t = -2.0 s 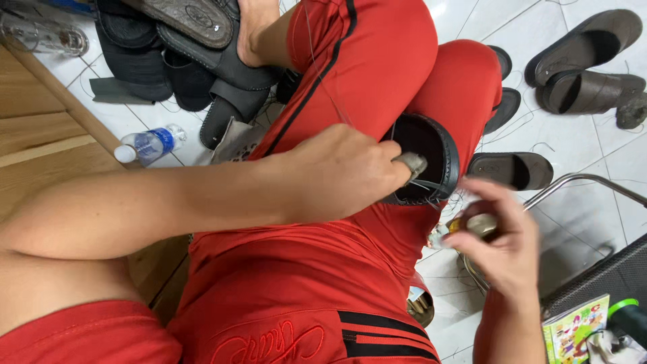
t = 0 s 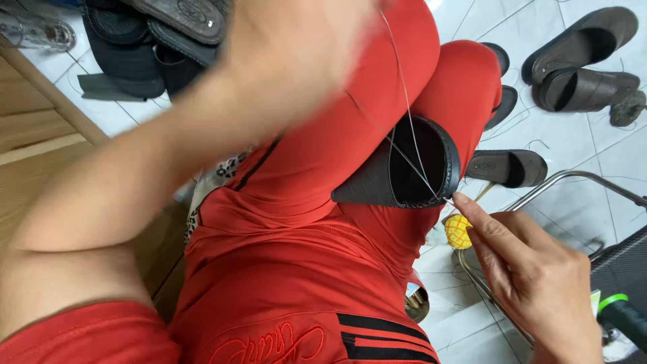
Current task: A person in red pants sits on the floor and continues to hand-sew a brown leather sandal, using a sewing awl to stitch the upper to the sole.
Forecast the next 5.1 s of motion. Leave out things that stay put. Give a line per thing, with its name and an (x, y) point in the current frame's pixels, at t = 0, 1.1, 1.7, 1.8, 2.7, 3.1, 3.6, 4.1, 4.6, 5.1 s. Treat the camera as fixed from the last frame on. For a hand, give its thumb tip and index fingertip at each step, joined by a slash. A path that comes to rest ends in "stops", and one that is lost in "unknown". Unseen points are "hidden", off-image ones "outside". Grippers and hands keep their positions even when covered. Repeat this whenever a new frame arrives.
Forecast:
dark leather slide sandal: (404, 172) (425, 155) (415, 154) (415, 172) (415, 172) (415, 172) (415, 172) (415, 172) (442, 183) (416, 139)
sewing awl: (467, 212) (468, 212) (509, 253) (520, 248) (627, 260) (471, 226) (532, 211) (475, 206) (479, 202) (491, 208)
thin sewing thread: (406, 106) (376, 82) (376, 99) (427, 171) (429, 186) (447, 207) (425, 155) (397, 125) (383, 81) (339, 94)
left hand: (336, 46)/(333, 51) (434, 192)/(432, 184) (417, 175)/(431, 173) (428, 154)/(414, 155) (419, 183)/(381, 177) (436, 208)/(422, 228) unknown
right hand: (483, 236)/(467, 204) (467, 226)/(473, 194) (509, 264)/(496, 245) (483, 268)/(480, 212) outside (445, 266)/(450, 209) (496, 219)/(495, 215) (487, 232)/(470, 193) (499, 233)/(483, 192) (477, 225)/(487, 190)

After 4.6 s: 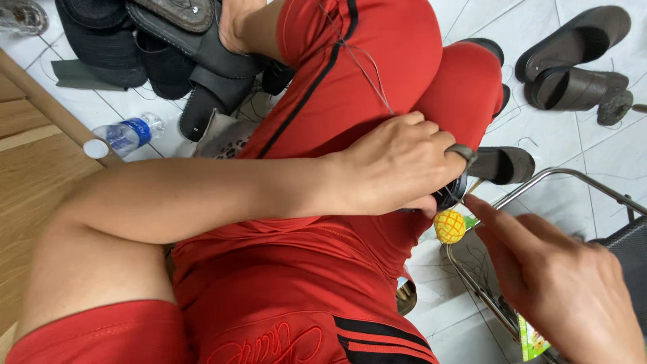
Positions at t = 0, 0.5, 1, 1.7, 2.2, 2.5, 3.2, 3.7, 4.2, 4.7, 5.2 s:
dark leather slide sandal: (437, 192) (416, 163) (428, 199) (422, 172) (423, 207) (417, 207) stops
sewing awl: (473, 212) (485, 220) (477, 219) (547, 247) (509, 222) (611, 269) (503, 220) (512, 250) (597, 254) (483, 220) (491, 227)
thin sewing thread: (379, 86) (335, 108) (333, 115) (330, 122) (381, 102) (430, 190) (468, 185) (426, 189) (498, 231) (410, 186) (455, 225)
left hand: (430, 216)/(437, 173) (446, 229)/(463, 223) (440, 206)/(434, 186) (447, 216)/(448, 189) (432, 171)/(406, 190) (412, 166)/(398, 172) (481, 186)/(438, 178) (435, 172)/(399, 166) (433, 174)/(407, 168) (376, 184)/(356, 180) (444, 238)/(432, 257)
right hand: (491, 244)/(478, 203) (471, 237)/(481, 202) (502, 249)/(474, 204) (562, 258)/(529, 262) (461, 194)/(466, 191) outside (460, 195)/(471, 184) (462, 240)/(457, 213) (612, 263)/(618, 272) (446, 247)/(464, 184) (454, 249)/(460, 219)

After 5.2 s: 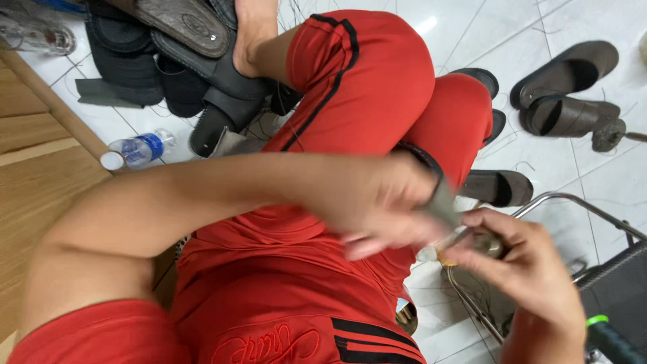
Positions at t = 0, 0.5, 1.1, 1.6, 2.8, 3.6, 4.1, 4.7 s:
dark leather slide sandal: (417, 164) (417, 164) (357, 232) (387, 252) (382, 209) (378, 226) (378, 217) (383, 224)
sewing awl: (485, 243) (498, 205) (411, 268) (465, 300) (413, 284) (408, 278) (419, 273) (433, 302)
thin sewing thread: (450, 238) (454, 152) (345, 287) (371, 275) (313, 185) (303, 209) (324, 184) (346, 196)
left hand: (437, 246)/(427, 264) (506, 73)/(486, 80) (323, 314)/(335, 310) (356, 288)/(378, 244) (378, 273)/(386, 242) (376, 316)/(374, 304) (385, 273)/(382, 259) (374, 265)/(358, 272)
right hand: (450, 264)/(456, 235) (455, 202)/(458, 205) (388, 269)/(402, 228) (428, 288)/(439, 253) (417, 299)/(408, 275) (406, 291)/(411, 274) (435, 295)/(427, 272) (405, 290)/(399, 278)

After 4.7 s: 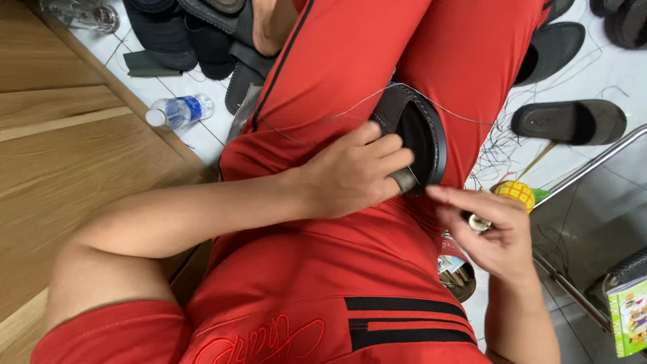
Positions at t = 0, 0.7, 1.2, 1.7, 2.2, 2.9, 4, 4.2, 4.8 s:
dark leather slide sandal: (409, 131) (399, 141) (399, 141) (399, 141) (413, 128) (403, 128) (402, 125) (404, 133) (404, 133)
sewing awl: (479, 222) (465, 216) (485, 203) (450, 205) (458, 202) (446, 199) (468, 214) (492, 221) outside
thin sewing thread: (364, 101) (385, 91) (441, 113) (389, 105) (348, 99) (372, 67) (382, 78) (390, 121) (439, 179)
left hand: (401, 177)/(384, 189) (390, 211)/(375, 207) (502, 48)/(471, 61) unknown
right hand: (444, 213)/(436, 198) (437, 249)/(451, 203) (450, 208)/(450, 203) (461, 225)/(448, 195) (467, 225)/(451, 188) (445, 213)/(448, 183) (430, 212)/(431, 203) (452, 221)/(443, 199) (629, 206)/(625, 214)

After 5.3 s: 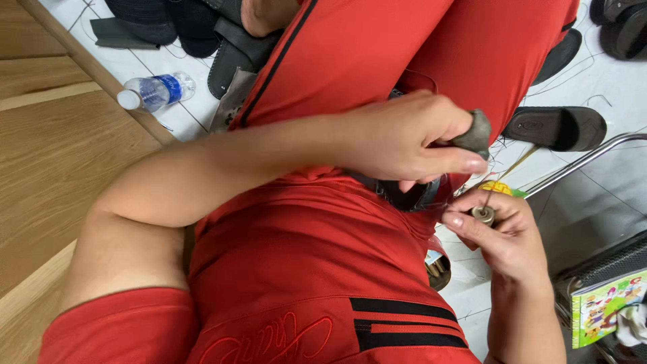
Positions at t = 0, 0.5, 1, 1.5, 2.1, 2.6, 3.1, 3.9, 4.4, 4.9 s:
dark leather slide sandal: (409, 192) (409, 192) (409, 192) (409, 192) (409, 131) (403, 134) (408, 144) (403, 130) (407, 144) (389, 155)
sewing awl: (483, 214) (463, 221) (513, 214) (450, 205) (457, 213) (450, 207) (467, 201) (465, 222) (482, 225) (603, 220)
thin sewing thread: (445, 202) (429, 206) (381, 81) (362, 87) (343, 92) (339, 84) (351, 67) (346, 68) (348, 72) (404, 189)
left hand: (486, 170)/(434, 166) (476, 176)/(439, 183) (472, 16)/(426, 58) unknown
right hand: (449, 223)/(451, 222) (434, 252)/(436, 211) (472, 219)/(471, 213) (462, 229)/(449, 197) (471, 236)/(453, 198) (452, 223)/(457, 208) (486, 238)/(464, 202) (420, 222)/(426, 205) (435, 201)/(441, 190) (571, 196)/(585, 181)

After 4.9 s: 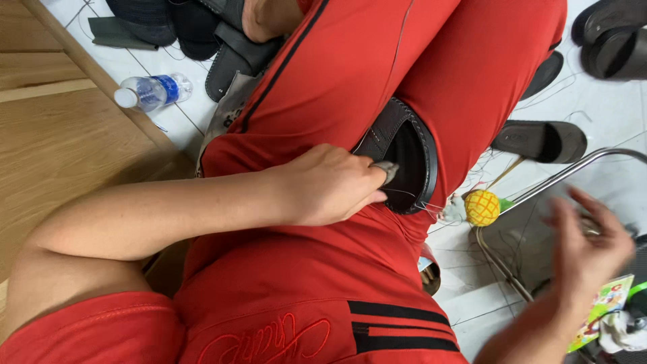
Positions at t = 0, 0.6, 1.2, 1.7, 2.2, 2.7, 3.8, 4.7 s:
dark leather slide sandal: (399, 154) (399, 154) (399, 154) (408, 140) (408, 134) (403, 140) (404, 145) (398, 152)
sewing awl: (588, 226) (483, 197) (452, 208) (452, 211) (450, 203) (449, 206) (575, 228) (554, 217)
thin sewing thread: (404, 194) (442, 178) (389, 133) (353, 101) (355, 100) (343, 102) (340, 110) (397, 189)
left hand: (384, 202)/(363, 190) (498, 69)/(499, 84) unknown
right hand: (559, 204)/(572, 190) (446, 199)/(446, 202) (465, 233)/(454, 199) (467, 232)/(448, 197) (450, 221)/(452, 202) (460, 231)/(446, 193) (516, 230)/(524, 230) (509, 217)/(530, 184)

